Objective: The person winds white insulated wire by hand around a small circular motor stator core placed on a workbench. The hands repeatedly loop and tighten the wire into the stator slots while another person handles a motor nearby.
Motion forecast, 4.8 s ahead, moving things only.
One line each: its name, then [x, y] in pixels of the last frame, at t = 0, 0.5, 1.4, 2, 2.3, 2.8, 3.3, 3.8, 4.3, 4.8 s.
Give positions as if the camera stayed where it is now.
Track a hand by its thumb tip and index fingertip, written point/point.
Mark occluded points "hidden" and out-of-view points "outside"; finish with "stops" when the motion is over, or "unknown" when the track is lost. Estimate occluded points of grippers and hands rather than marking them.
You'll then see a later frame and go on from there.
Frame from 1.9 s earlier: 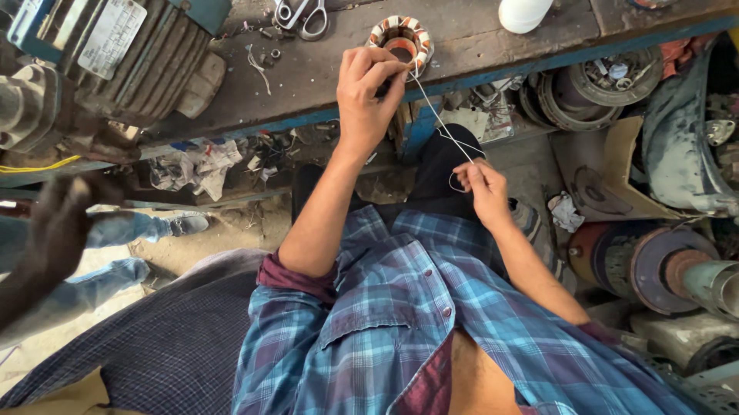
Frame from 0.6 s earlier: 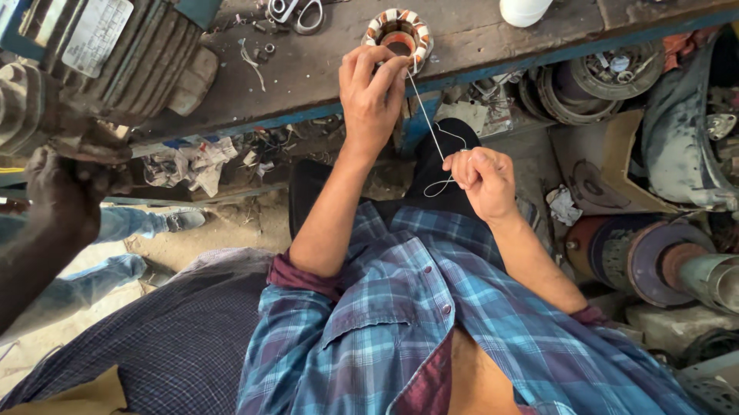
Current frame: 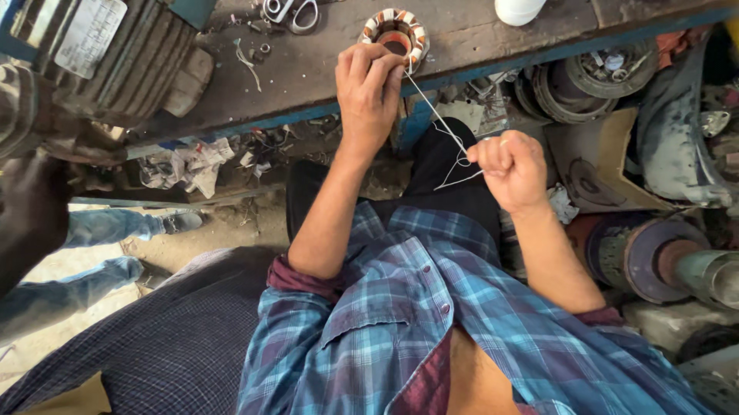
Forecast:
white winding wire: [453, 138] [433, 143] [437, 144] [482, 98] [445, 96] [417, 142] stops
left hand: [400, 70]/[399, 60] [395, 72]/[402, 63] [393, 83]/[387, 47] [98, 186]/[12, 216] [91, 181]/[21, 175] [112, 139]/[40, 155] [113, 137]/[52, 151] outside outside outside
right hand: [514, 138]/[512, 168] [475, 152]/[468, 175] [495, 164]/[478, 179] [517, 97]/[521, 73] [443, 41]/[458, 42] [444, 42]/[458, 48] [444, 37]/[459, 44] [449, 40]/[460, 41] stops

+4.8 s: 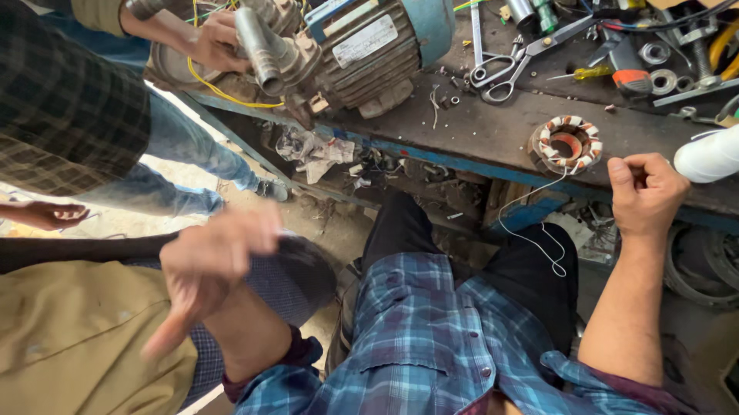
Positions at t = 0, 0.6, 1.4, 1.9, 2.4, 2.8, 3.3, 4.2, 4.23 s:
left hand: [157, 355]/[232, 256] [323, 62]/[224, 21] [310, 46]/[236, 10] [308, 45]/[234, 10] [296, 60]/[222, 31] [290, 96]/[237, 56] [297, 98]/[238, 54] [248, 62]/[226, 65] [244, 61]/[221, 63]
right hand: [614, 166]/[621, 171] [613, 156]/[620, 165] [621, 151]/[627, 158] [621, 150]/[627, 157] [617, 157]/[625, 163] [611, 156]/[620, 165] [616, 159]/[622, 169] stops

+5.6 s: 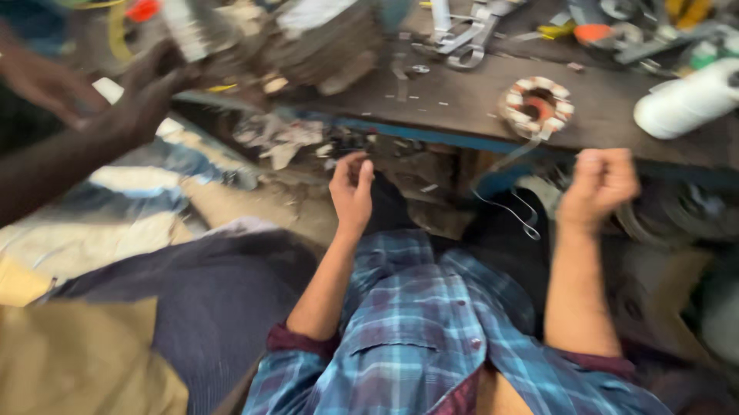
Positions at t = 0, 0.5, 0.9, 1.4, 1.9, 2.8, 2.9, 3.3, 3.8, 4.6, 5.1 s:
white winding wire: [499, 203] [504, 165] [501, 182] [533, 178] [527, 162] [495, 170] [451, 187] [476, 194] [482, 210] [458, 191] [484, 186]
left hand: [366, 162]/[363, 153] [513, 182]/[511, 162] [540, 127]/[550, 108] [538, 129]/[550, 111] [543, 141]/[545, 116] [482, 162]/[501, 178] [465, 142]/[487, 154] [406, 128]/[419, 136] [490, 217]/[480, 228] [476, 240]/[480, 206] [500, 205]/[497, 176]
right hand: [591, 153]/[585, 165] [519, 176]/[525, 163] [514, 202]/[512, 203] [554, 194]/[538, 200] [595, 154]/[589, 177] [505, 222]/[492, 196] [466, 260]/[455, 246] [637, 228]/[634, 226] [530, 236]/[533, 234] [501, 236]/[493, 228] [591, 188]/[597, 185]

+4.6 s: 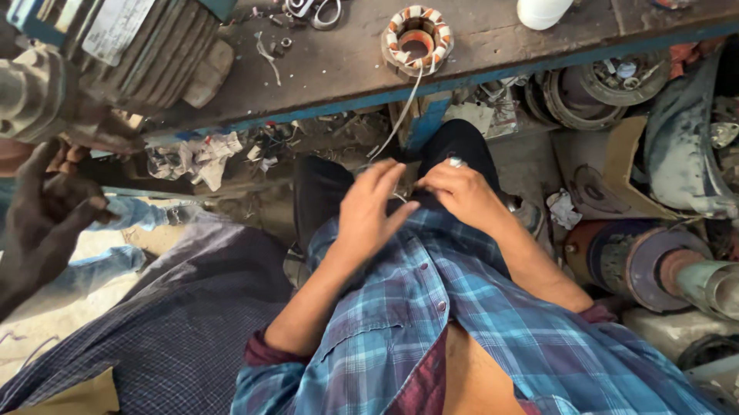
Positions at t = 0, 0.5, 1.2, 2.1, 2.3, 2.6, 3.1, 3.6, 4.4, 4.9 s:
white winding wire: [387, 156] [405, 143] [444, 112] [453, 121] [444, 121] [444, 117] [439, 90] [422, 97] [420, 78] [423, 79]
left hand: [409, 202]/[398, 169] [412, 162]/[396, 135] [426, 103]/[424, 89] [441, 134]/[437, 145] [431, 119]/[431, 128] [412, 76]/[398, 31] [419, 80]/[415, 44] [419, 80]/[417, 43] [418, 80]/[422, 38] [415, 79]/[428, 37]
right hand: [433, 187]/[423, 182] [485, 112]/[488, 108] [470, 80]/[467, 71] [464, 86]/[461, 76] [455, 84]/[454, 76] [462, 24]/[462, 18] [447, 17]/[448, 10] [421, 37]/[418, 10] [431, 82]/[441, 78] [424, 88]/[427, 89]

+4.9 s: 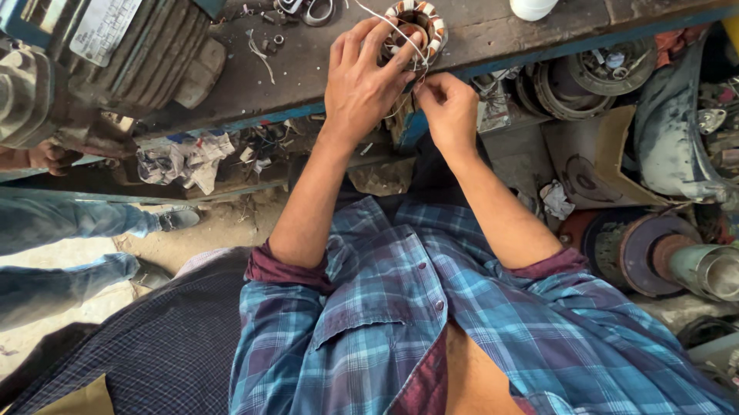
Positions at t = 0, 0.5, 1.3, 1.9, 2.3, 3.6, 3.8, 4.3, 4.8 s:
white winding wire: [416, 75] [414, 76] [418, 85] [421, 65] [425, 78] [457, 108] [445, 110] [407, 112] [406, 125]
left hand: [408, 75]/[420, 32] [406, 76]/[417, 38] [409, 77]/[410, 47] [412, 77]/[415, 39] [413, 78]/[418, 27] [451, 87]/[453, 69] [439, 103]/[438, 104] [415, 176]/[418, 172] [408, 190]/[412, 180]
right hand: [417, 84]/[420, 85] [405, 103]/[402, 97] [430, 85]/[438, 81] [429, 86]/[423, 81] [484, 149]/[476, 156] [555, 199]/[551, 201] [537, 179]/[546, 172] [439, 98]/[443, 87] [418, 131]/[415, 122]

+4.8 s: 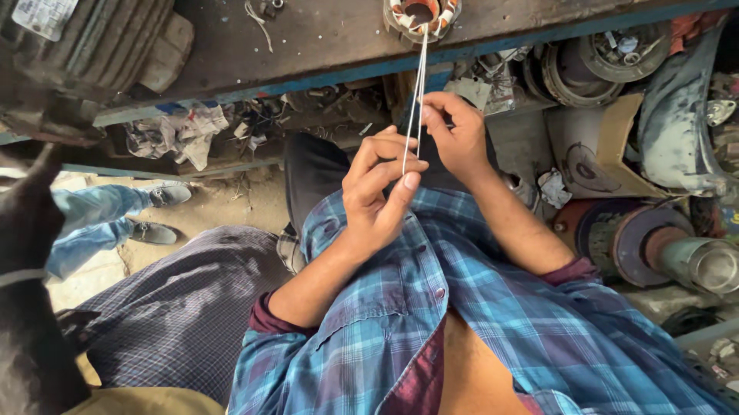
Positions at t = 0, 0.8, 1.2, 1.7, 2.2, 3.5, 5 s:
white winding wire: [416, 104] [427, 98] [430, 100] [438, 89] [427, 91] [429, 96] [475, 61]
left hand: [418, 174]/[423, 163] [441, 174]/[436, 124] [448, 175]/[437, 121] [432, 170]/[428, 132] [430, 172]/[432, 139] [437, 179]/[438, 136] [422, 141]/[435, 85]
right hand: [426, 110]/[424, 100] [415, 77]/[420, 67] [406, 66]/[415, 65] [629, 97]/[585, 104] [515, 90]/[500, 80] [412, 78]/[422, 73] [602, 155]/[589, 171]

